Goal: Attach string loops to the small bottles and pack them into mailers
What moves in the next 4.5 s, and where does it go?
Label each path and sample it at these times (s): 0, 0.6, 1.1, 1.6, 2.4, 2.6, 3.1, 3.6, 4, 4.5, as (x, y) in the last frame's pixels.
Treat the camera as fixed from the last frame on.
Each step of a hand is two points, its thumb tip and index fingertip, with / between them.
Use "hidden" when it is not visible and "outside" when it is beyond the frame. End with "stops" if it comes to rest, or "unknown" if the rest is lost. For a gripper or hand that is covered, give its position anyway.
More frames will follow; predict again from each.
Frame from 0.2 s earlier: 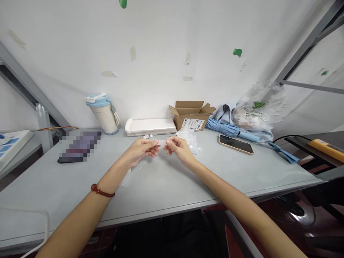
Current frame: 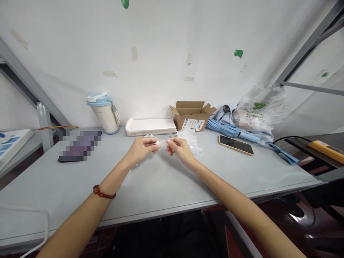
small clear bottle: (164, 143) (165, 143) (165, 143) (164, 143) (167, 144) (167, 143) (165, 145) (181, 131) (183, 131) (185, 134)
white cap with string loop: (158, 143) (159, 143) (160, 143) (159, 144) (161, 144) (161, 144) (161, 145) (176, 130) (178, 131) (180, 133)
white cap with string loop: (146, 137) (146, 137) (146, 137) (146, 137) (146, 137) (146, 137) (146, 137) (146, 137) (145, 138) (140, 143)
left hand: (162, 146)/(162, 145) (163, 145)/(162, 150) (164, 144)/(159, 152) (163, 140)/(161, 152) (165, 146)/(162, 152) (165, 144)/(163, 150) (165, 142)/(161, 153) (140, 137)/(143, 136) (144, 140)/(150, 141) (140, 144)/(143, 145)
right hand: (167, 140)/(167, 145) (168, 139)/(168, 143) (168, 139)/(168, 143) (168, 138)/(168, 144) (168, 139)/(175, 148) (169, 138)/(174, 147) (168, 139)/(171, 149) (183, 129)/(181, 129) (185, 131)/(183, 129) (186, 135)/(185, 133)

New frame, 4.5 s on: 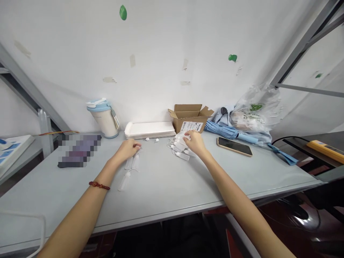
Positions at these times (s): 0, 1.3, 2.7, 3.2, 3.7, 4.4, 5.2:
small clear bottle: (135, 163) (148, 167) (158, 152) (158, 153) (158, 153) (162, 152) (163, 152)
white cap with string loop: (139, 147) (146, 152) (156, 145) (158, 144) (155, 146) (157, 145) (158, 147)
left hand: (139, 147)/(142, 148) (151, 156)/(147, 154) (159, 145)/(156, 143) (161, 146)/(157, 144) (157, 145)/(156, 140) (158, 146)/(157, 140) (158, 146)/(160, 142)
right hand: (185, 137)/(184, 135) (149, 171)/(146, 164) (161, 159)/(154, 158) (161, 159)/(154, 158) (158, 156)/(156, 158) (159, 155)/(163, 153) (158, 155)/(164, 156)

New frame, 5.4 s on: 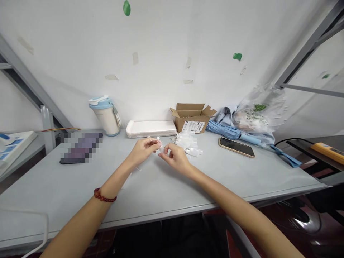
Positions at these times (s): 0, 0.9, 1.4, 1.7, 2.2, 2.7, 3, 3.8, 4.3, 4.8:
small clear bottle: (164, 150) (162, 152) (164, 147) (165, 146) (164, 145) (166, 144) (166, 144) (168, 144) (186, 127) (188, 131)
white cap with string loop: (160, 144) (159, 145) (158, 144) (160, 145) (159, 145) (161, 144) (161, 144) (163, 145) (183, 126) (184, 131)
left hand: (162, 144)/(162, 145) (162, 144)/(161, 151) (161, 143)/(157, 149) (162, 145)/(162, 147) (162, 142)/(160, 151) (164, 143)/(162, 148) (163, 142)/(163, 152) (163, 147)/(163, 150) (146, 139)/(152, 138) (148, 141)/(154, 140)
right hand: (160, 154)/(166, 156) (161, 152)/(168, 150) (163, 147)/(164, 147) (167, 141)/(169, 148) (168, 143)/(165, 145) (169, 140)/(171, 147) (170, 141)/(166, 142) (171, 138)/(172, 144) (190, 127)/(188, 124) (190, 132)/(186, 129)

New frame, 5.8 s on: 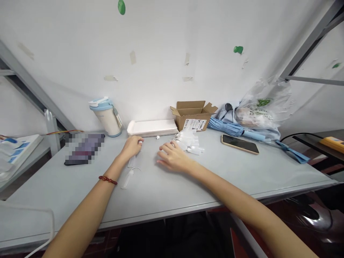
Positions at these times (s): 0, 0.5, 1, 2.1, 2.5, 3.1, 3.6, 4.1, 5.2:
small clear bottle: (127, 181) (127, 181) (128, 182) (155, 144) (153, 147) (160, 143) stops
white cap with string loop: (141, 142) (143, 141) (141, 139) (148, 141) (149, 142) (151, 142) stops
left hand: (140, 143)/(144, 141) (144, 142)/(148, 140) (144, 140)/(147, 138) (151, 141)/(151, 140) (154, 143)/(153, 140) (156, 142)/(156, 141) (158, 139)/(157, 147) stops
right hand: (159, 159)/(161, 154) (162, 154)/(166, 153) (124, 185)/(129, 172) (157, 154)/(152, 154) (158, 154)/(152, 156) (161, 140)/(162, 140) (161, 138)/(163, 140) (162, 137)/(164, 140) (162, 139)/(162, 142)

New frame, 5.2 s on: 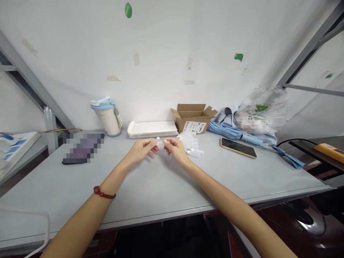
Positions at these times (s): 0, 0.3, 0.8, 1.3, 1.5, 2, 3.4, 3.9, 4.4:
small clear bottle: (161, 143) (161, 143) (162, 146) (164, 147) (164, 145) (163, 146) (181, 142) hidden hidden
white cap with string loop: (156, 143) (157, 143) (157, 146) (160, 146) (160, 145) (158, 146) (175, 144) hidden hidden
white cap with string loop: (158, 138) (158, 138) (158, 138) (158, 138) (158, 138) (158, 138) (161, 136) (147, 140) hidden
left hand: (161, 141)/(160, 147) (160, 140)/(158, 150) (161, 147)/(160, 150) (163, 146)/(161, 151) (162, 144)/(160, 151) (161, 143)/(158, 151) (160, 140)/(162, 141) (149, 142)/(150, 139) (134, 157)/(127, 157)
right hand: (164, 140)/(163, 143) (163, 142)/(160, 141) (163, 141)/(166, 148) (164, 141)/(171, 146) (164, 139)/(171, 146) (164, 142)/(170, 147) (180, 144)/(177, 141) (178, 143)/(177, 141) (162, 149)/(161, 152)

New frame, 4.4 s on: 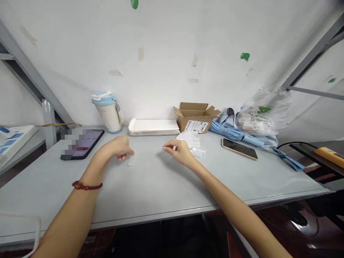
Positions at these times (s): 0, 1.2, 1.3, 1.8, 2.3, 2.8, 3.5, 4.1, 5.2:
small clear bottle: (132, 160) (165, 147) (166, 145) (167, 144) (166, 145) (164, 149) (167, 148) (166, 147) (170, 146)
left hand: (135, 156)/(128, 155) (167, 147)/(167, 143) (167, 147)/(166, 141) (166, 144)/(165, 140) (166, 146)/(165, 146) (165, 149)/(157, 156) (165, 146)/(162, 149) (166, 144)/(162, 152) (168, 146)/(163, 155)
right hand: (164, 147)/(162, 150) (165, 148)/(164, 150) (166, 145)/(166, 148) (166, 147)/(164, 143) (165, 149)/(163, 144) (162, 152)/(160, 146) (164, 149)/(164, 146) (167, 143)/(168, 149) (170, 139)/(175, 146)

